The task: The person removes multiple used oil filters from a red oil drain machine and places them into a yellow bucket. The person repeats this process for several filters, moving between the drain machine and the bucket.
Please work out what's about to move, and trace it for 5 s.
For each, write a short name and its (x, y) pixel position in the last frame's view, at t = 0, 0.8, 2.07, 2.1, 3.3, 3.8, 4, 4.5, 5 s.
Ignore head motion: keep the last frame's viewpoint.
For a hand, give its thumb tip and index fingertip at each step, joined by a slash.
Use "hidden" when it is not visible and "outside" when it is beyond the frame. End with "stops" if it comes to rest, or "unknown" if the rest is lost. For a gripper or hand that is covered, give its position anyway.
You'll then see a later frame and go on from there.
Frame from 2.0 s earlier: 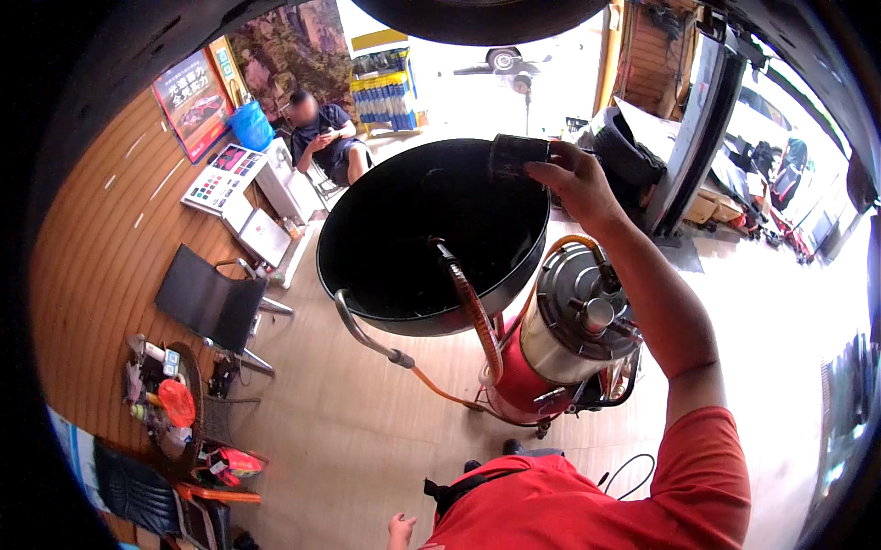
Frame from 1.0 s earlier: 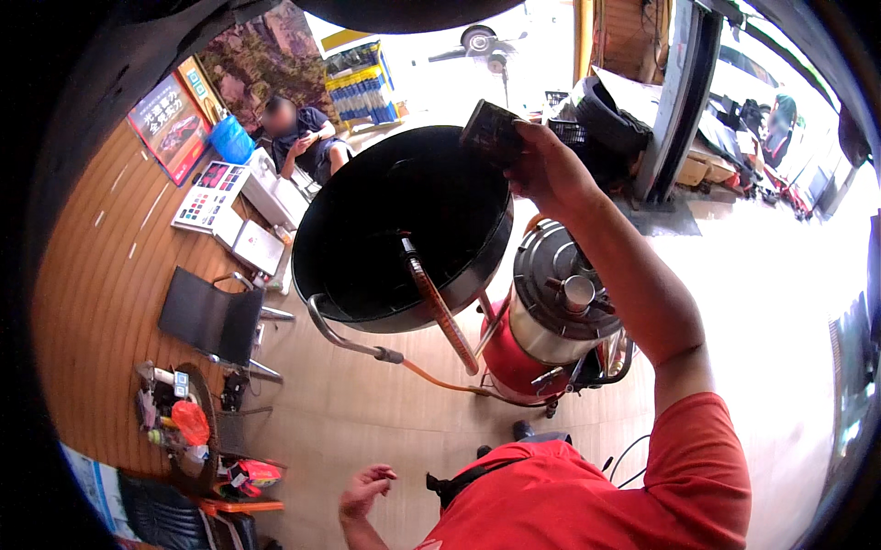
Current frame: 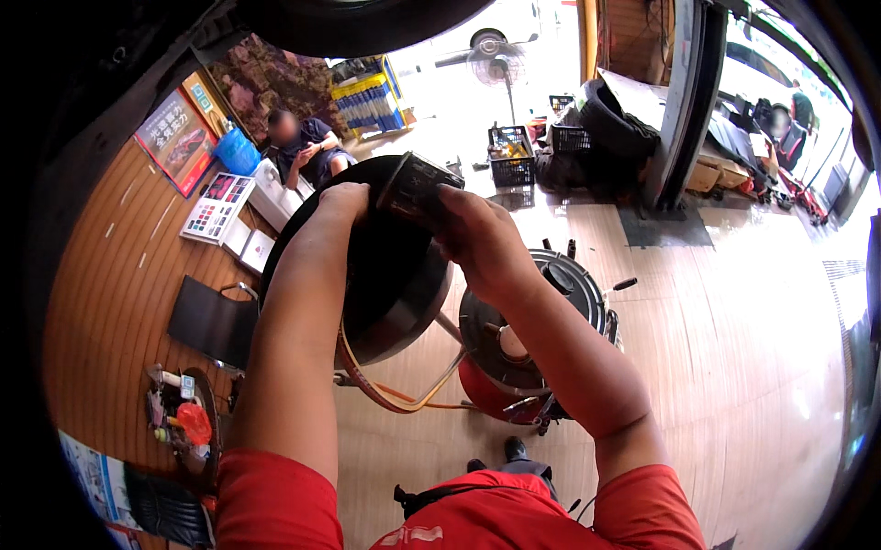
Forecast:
black oil filter with printed markings: (420, 190) (400, 172) (372, 211) (373, 210) (369, 213) (373, 212) (364, 215) (348, 219) (273, 264)
plain black oil filter: hidden (273, 272) (248, 314) (248, 313) (243, 304) (266, 299) (225, 295) (207, 308) (235, 324)
left hand: (358, 204)/(365, 194) (277, 304)/(251, 259) (234, 348)/(229, 297) (234, 348)/(229, 297) (232, 339)/(227, 296) (269, 328)/(247, 287) (220, 324)/(217, 301) (204, 353)/(230, 300) (236, 381)/(258, 312)
right hand: (453, 190)/(432, 205) (435, 173)/(421, 193) (394, 209)/(387, 216) (394, 209)/(387, 216) (389, 210)/(384, 219) (391, 212)/(389, 221) (383, 214)/(380, 220) (369, 220)/(364, 224) (307, 272)/(295, 256)

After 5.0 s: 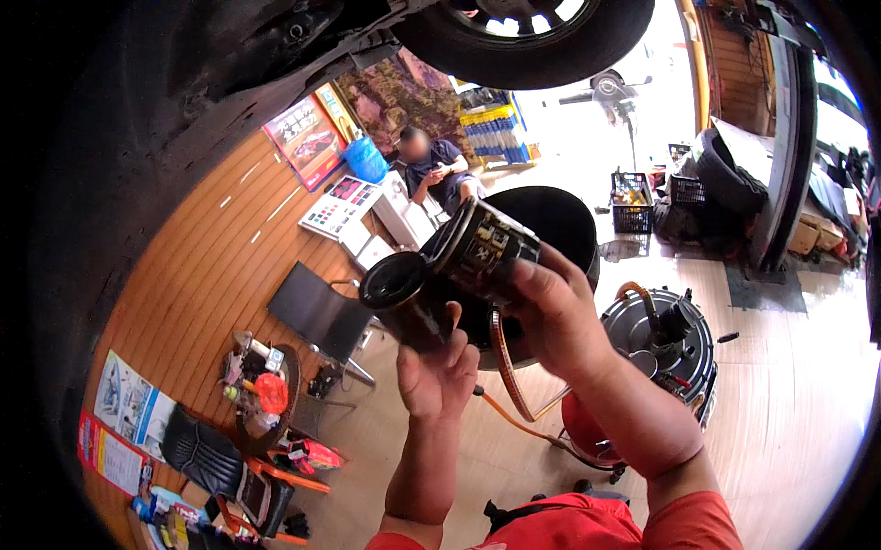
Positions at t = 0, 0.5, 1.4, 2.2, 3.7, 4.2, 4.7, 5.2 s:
black oil filter with printed markings: (485, 250) (364, 432) hidden hidden hidden hidden hidden hidden
plain black oil filter: (407, 300) (325, 469) hidden hidden hidden hidden hidden hidden
left hand: (397, 350)/(428, 296) (339, 503)/(348, 458) unknown
right hand: (525, 261)/(498, 249) (400, 444)/(372, 412) unknown

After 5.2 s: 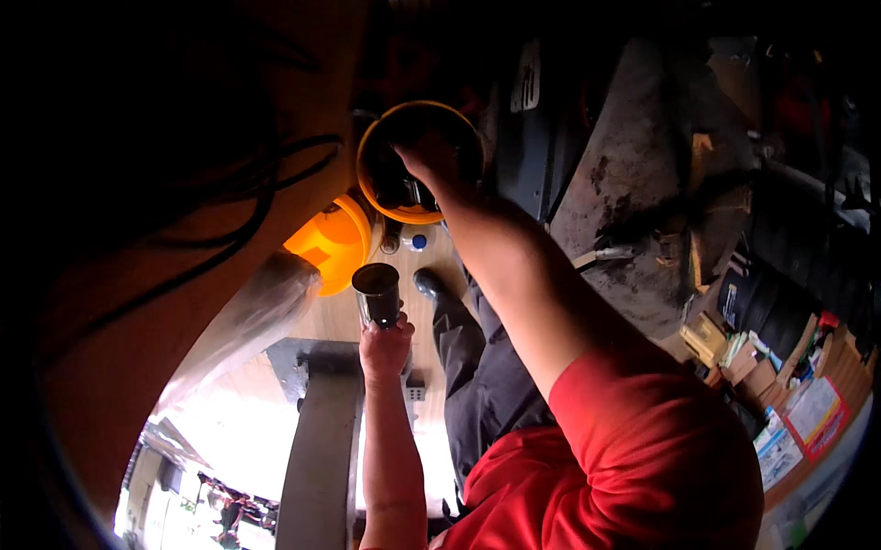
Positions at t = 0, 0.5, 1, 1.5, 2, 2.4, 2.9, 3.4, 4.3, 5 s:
plain black oil filter: (377, 294) (373, 282) (368, 296) (382, 271) (384, 273) (389, 285) (394, 209) (390, 192) (405, 189) hidden
left hand: (374, 326)/(379, 293) (370, 311)/(379, 282) (363, 320)/(371, 298) (379, 288)/(370, 275) (383, 287)/(373, 276) (391, 298)/(374, 289) (404, 219)/(380, 206) (404, 217)/(392, 198) (422, 208)/(416, 200) (426, 379)/(417, 374)
right hand: (396, 143)/(419, 132) (386, 199)/(379, 186) (370, 179)/(365, 163) (394, 148)/(414, 130) (399, 177)/(410, 175) (374, 183)/(377, 182) (463, 226)/(462, 224) (456, 243)/(455, 240) (444, 244)/(442, 241) (435, 294)/(432, 297)

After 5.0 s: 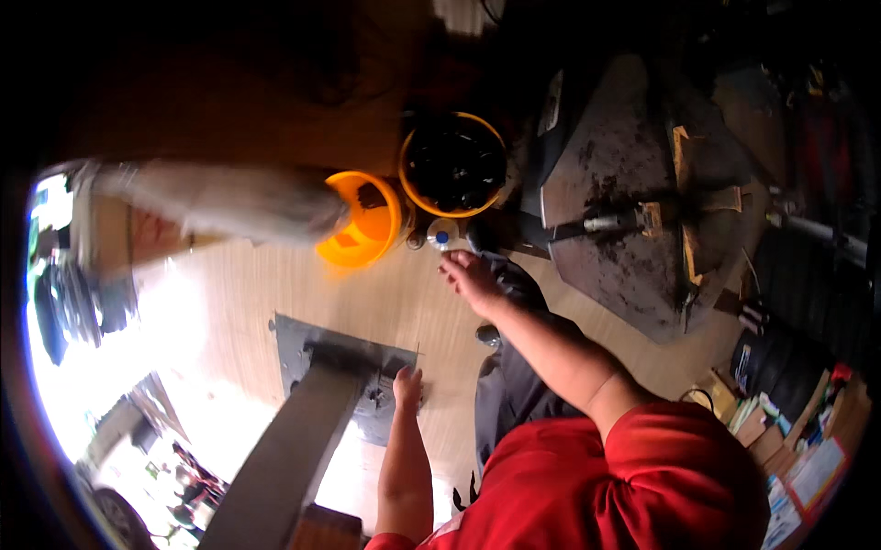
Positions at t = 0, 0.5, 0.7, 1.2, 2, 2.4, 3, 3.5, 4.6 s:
left hand: (419, 369)/(413, 365) (453, 479)/(449, 479) (530, 480)/(530, 478) (591, 455)/(594, 452) (596, 469)/(601, 461) (561, 520)/(566, 515) (515, 543)/(521, 538) outside outside
right hand: (442, 257)/(440, 264) (388, 279)/(400, 272) (435, 254)/(428, 247) (411, 387)/(413, 377) (426, 459)/(420, 450) (434, 535)/(429, 527) (387, 517)/(385, 512) (376, 532)/(375, 527) outside

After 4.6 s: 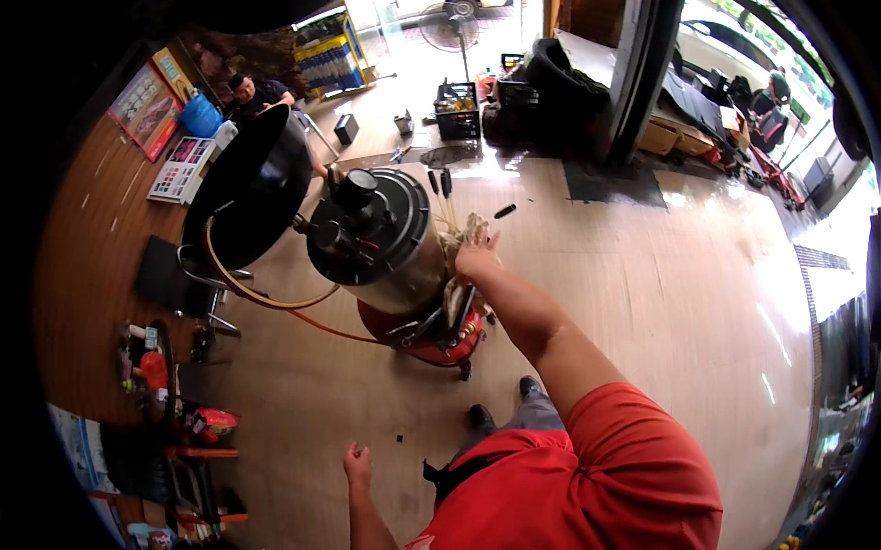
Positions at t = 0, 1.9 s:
dirty beige rag: (468, 247) (477, 282)
left hand: (367, 451)/(356, 443) (464, 282)/(479, 274)
right hand: (463, 272)/(467, 243) (494, 315)/(478, 301)

